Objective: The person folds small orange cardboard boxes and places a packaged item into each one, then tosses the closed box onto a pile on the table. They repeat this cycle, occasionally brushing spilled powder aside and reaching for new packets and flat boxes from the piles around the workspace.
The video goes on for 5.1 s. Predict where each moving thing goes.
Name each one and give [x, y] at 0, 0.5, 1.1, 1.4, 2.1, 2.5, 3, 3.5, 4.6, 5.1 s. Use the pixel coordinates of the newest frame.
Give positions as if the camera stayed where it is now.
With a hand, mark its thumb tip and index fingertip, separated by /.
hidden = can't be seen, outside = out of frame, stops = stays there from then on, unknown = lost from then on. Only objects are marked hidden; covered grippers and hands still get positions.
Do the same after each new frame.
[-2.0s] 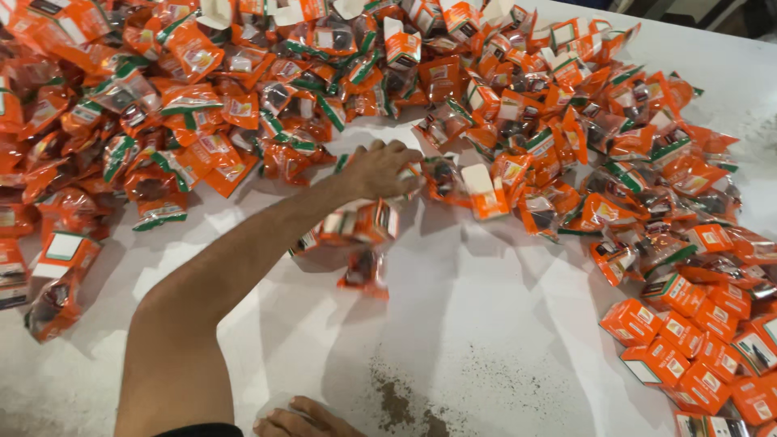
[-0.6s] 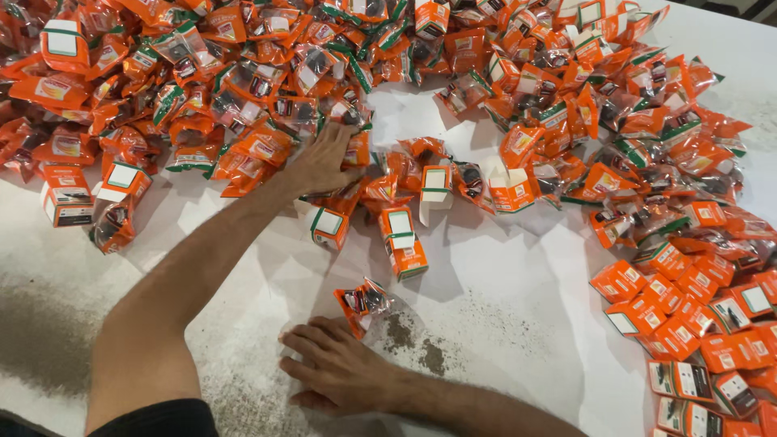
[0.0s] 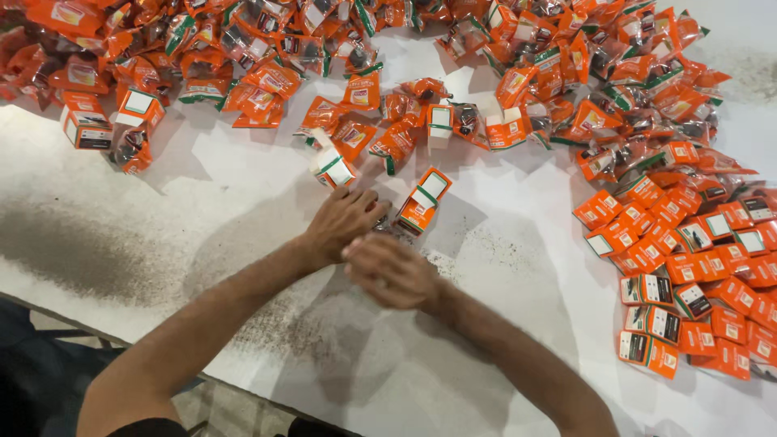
small orange cardboard box: [424, 200] [412, 209] [447, 248] [454, 275] [446, 269] [442, 264] [446, 265] [450, 266] [537, 232] [537, 232]
small orange cardboard box: [330, 165] [330, 165] [330, 165] [330, 165] [330, 165] [330, 165] [330, 165] [330, 165] [450, 260] [432, 258]
orange and clear plastic packet: [381, 225] [392, 227] [406, 230] [448, 264] [431, 255] [428, 250] hidden hidden hidden hidden
orange and clear plastic packet: [395, 143] [395, 143] [395, 143] [395, 143] [395, 143] [395, 143] [395, 143] [395, 143] [395, 143] [404, 124]
left hand: [380, 236]/[387, 205] [412, 247]/[406, 203] [408, 246]/[409, 220] [449, 273]/[450, 271] [444, 263]/[433, 224] [446, 262]/[434, 247] [445, 256]/[444, 248] [437, 277]/[443, 267] [431, 212]/[432, 201] [399, 138]/[398, 108]
right hand: [359, 271]/[356, 268] [426, 236]/[429, 198] [440, 271]/[448, 245] [443, 283]/[443, 258] [447, 285]/[455, 250] [449, 287]/[456, 252] [447, 287]/[453, 263] [445, 292]/[464, 261] [439, 275]/[456, 244] [427, 281]/[445, 250]

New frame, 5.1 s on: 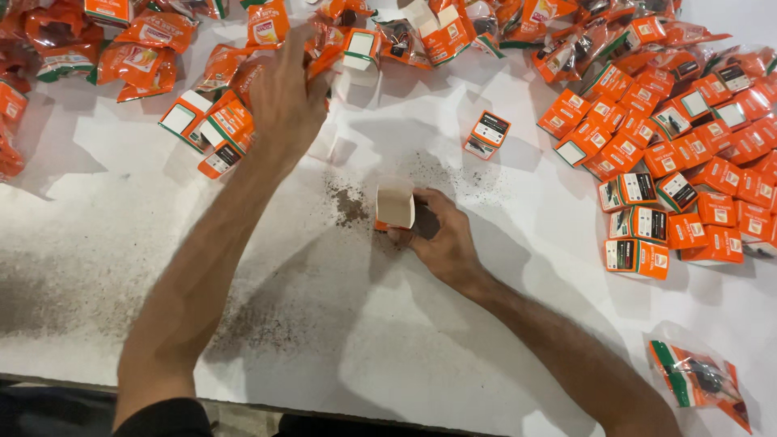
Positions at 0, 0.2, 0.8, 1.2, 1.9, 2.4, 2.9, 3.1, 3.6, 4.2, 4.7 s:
small orange cardboard box: [395, 209] [401, 212] [405, 212] [398, 209] [406, 210] [407, 208] [477, 156] stops
small orange cardboard box: [296, 127] [296, 127] [296, 127] [296, 127] [296, 127] [296, 127] [311, 147] [331, 145] [411, 200] [404, 216] [405, 211]
orange and clear plastic packet: [321, 55] [383, 184] [397, 203] [394, 205] hidden hidden hidden hidden hidden hidden hidden
orange and clear plastic packet: [267, 85] [267, 85] [267, 85] [267, 85] [267, 85] [267, 85] [267, 85] [267, 85] [270, 72] [387, 219] [395, 200]
left hand: [324, 76]/[311, 37] [367, 193]/[372, 177] [404, 213]/[405, 202] [403, 194]/[401, 189] [395, 209]/[409, 185] [397, 227]/[404, 210] [301, 153]/[310, 106] [337, 168]/[342, 129] [278, 101]/[288, 58] [394, 222]/[380, 221] [393, 209]/[396, 196]
right hand: [391, 234]/[404, 196] [397, 232]/[409, 198] [404, 237]/[414, 197] [417, 236]/[420, 192] [408, 229]/[419, 204] [415, 233]/[426, 203] [439, 187]/[473, 147] [395, 226]/[408, 172] [406, 221]/[419, 173] [392, 233]/[397, 193] [408, 232]/[403, 189]

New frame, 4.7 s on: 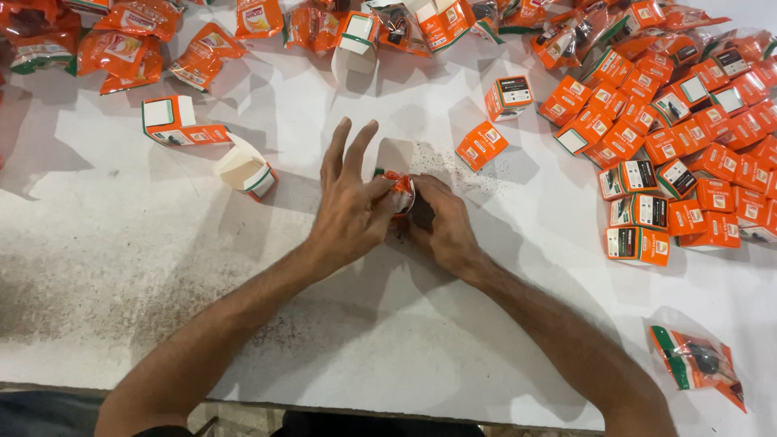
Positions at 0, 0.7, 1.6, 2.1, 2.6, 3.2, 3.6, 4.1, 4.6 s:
small orange cardboard box: [404, 203] [388, 198] [396, 198] [398, 200] [503, 119] stops
small orange cardboard box: [248, 170] [248, 170] [248, 170] [248, 170] [273, 175] [396, 184] [388, 191] stops
orange and clear plastic packet: [311, 27] [311, 27] [311, 27] [311, 27] [311, 27] [323, 25] [317, 117] [390, 186] [385, 185]
left hand: [391, 200]/[394, 188] [388, 189]/[388, 181] [390, 213]/[397, 192] [380, 225]/[391, 212] [295, 178]/[270, 149] [327, 56]/outside [306, 131]/[306, 106] [392, 199]/[390, 182] [388, 184]/[383, 164]
right hand: [406, 224]/[401, 181] [404, 222]/[398, 180] [403, 224]/[422, 188] [411, 224]/[406, 206] [401, 207]/[423, 149] [397, 210]/[404, 166] [397, 209]/[398, 172] [405, 217]/[402, 171] [400, 214]/[411, 167]

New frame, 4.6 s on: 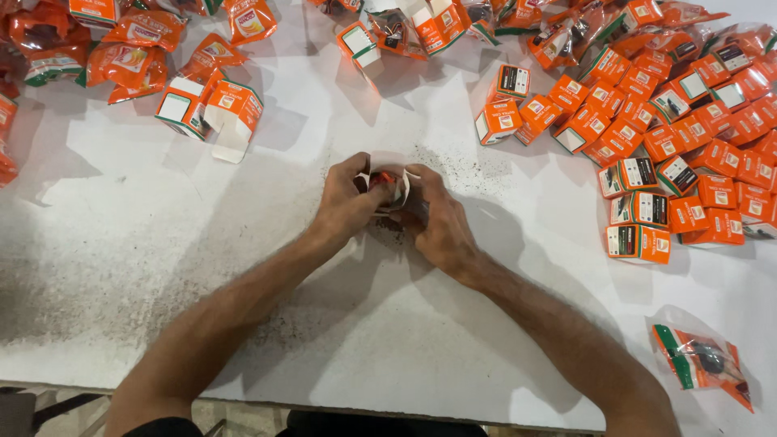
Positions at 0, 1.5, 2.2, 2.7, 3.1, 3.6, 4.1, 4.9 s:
small orange cardboard box: [390, 194] [388, 200] [470, 118] [474, 111] stops
small orange cardboard box: [359, 47] [359, 47] [359, 47] [444, 187] [419, 158] [405, 200] [396, 186] [386, 200]
orange and clear plastic packet: [396, 33] [396, 33] [396, 33] [396, 33] [409, 50] [389, 189] [385, 229] [391, 196]
left hand: [388, 186]/[383, 166] [384, 211]/[385, 201] [347, 86]/[325, 35] [428, 160]/[444, 151] [390, 86]/[420, 48] [382, 200]/[365, 189] [374, 242]/[352, 246] [381, 201]/[380, 181]
right hand: [401, 215]/[411, 169] [405, 218]/[399, 194] [441, 169]/[462, 127] [422, 192]/[465, 125] [423, 189]/[434, 147] [405, 205]/[406, 160] [400, 213]/[401, 171] [397, 225]/[395, 177]

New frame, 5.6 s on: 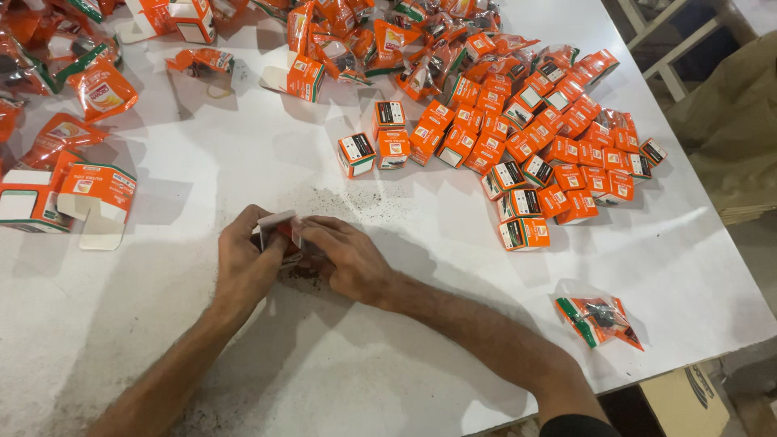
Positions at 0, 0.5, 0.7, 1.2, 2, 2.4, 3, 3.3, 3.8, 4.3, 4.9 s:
small orange cardboard box: [279, 237] [279, 244] [280, 243] [279, 245] [303, 249] [329, 197] [371, 161] stops
small orange cardboard box: [97, 198] [97, 198] [97, 198] [97, 198] [97, 198] [97, 198] [128, 185] [274, 226] [297, 232] [327, 250] [325, 237]
orange and clear plastic packet: [64, 140] [64, 140] [64, 140] [64, 140] [64, 140] [64, 140] [64, 140] [64, 140] [81, 139] [306, 251] [309, 232]
left hand: [282, 234]/[284, 230] [278, 231]/[283, 236] [277, 232]/[277, 239] [274, 237]/[280, 235] [294, 266]/[297, 255] [260, 243]/[257, 220] [186, 203]/[155, 166] [285, 259]/[305, 225] [108, 140]/[88, 118] [299, 261]/[295, 263] [317, 231]/[302, 213]
right hand: [312, 263]/[298, 228] [304, 266]/[294, 232] [303, 271]/[289, 227] [297, 271]/[287, 238] [313, 269]/[313, 225] [339, 218]/[330, 176] [304, 259]/[298, 200] [306, 262]/[307, 191] [318, 255]/[312, 190] [317, 260]/[318, 219] [328, 265]/[330, 209]

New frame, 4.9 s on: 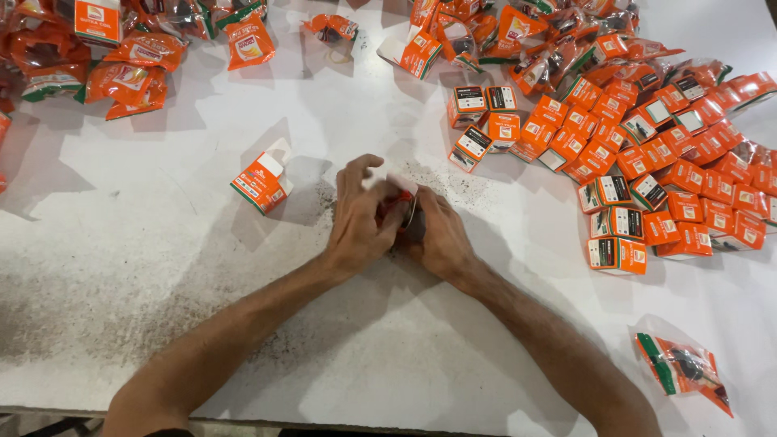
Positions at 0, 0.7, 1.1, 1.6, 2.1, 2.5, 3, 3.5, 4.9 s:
small orange cardboard box: [407, 212] [391, 211] [398, 210] [399, 213] [463, 147] stops
small orange cardboard box: [262, 180] [262, 180] [262, 180] [262, 180] [272, 171] [408, 188] [385, 199] [401, 213] [376, 206]
orange and clear plastic packet: [330, 28] [330, 28] [330, 28] [330, 28] [330, 28] [330, 28] [334, 59] [387, 202] [376, 207]
left hand: [401, 205]/[392, 184] [376, 195]/[387, 196] [391, 222]/[405, 199] [395, 241]/[393, 226] [290, 185]/[258, 142] [383, 165]/[385, 143] [344, 74]/[334, 48] [380, 213]/[374, 205] [376, 194]/[372, 190]
right hand: [401, 241]/[415, 187] [401, 234]/[401, 200] [403, 231]/[417, 198] [401, 234]/[415, 198] [453, 166]/[470, 122] [394, 214]/[407, 174] [381, 233]/[390, 191] [383, 232]/[385, 193] [398, 230]/[386, 194]

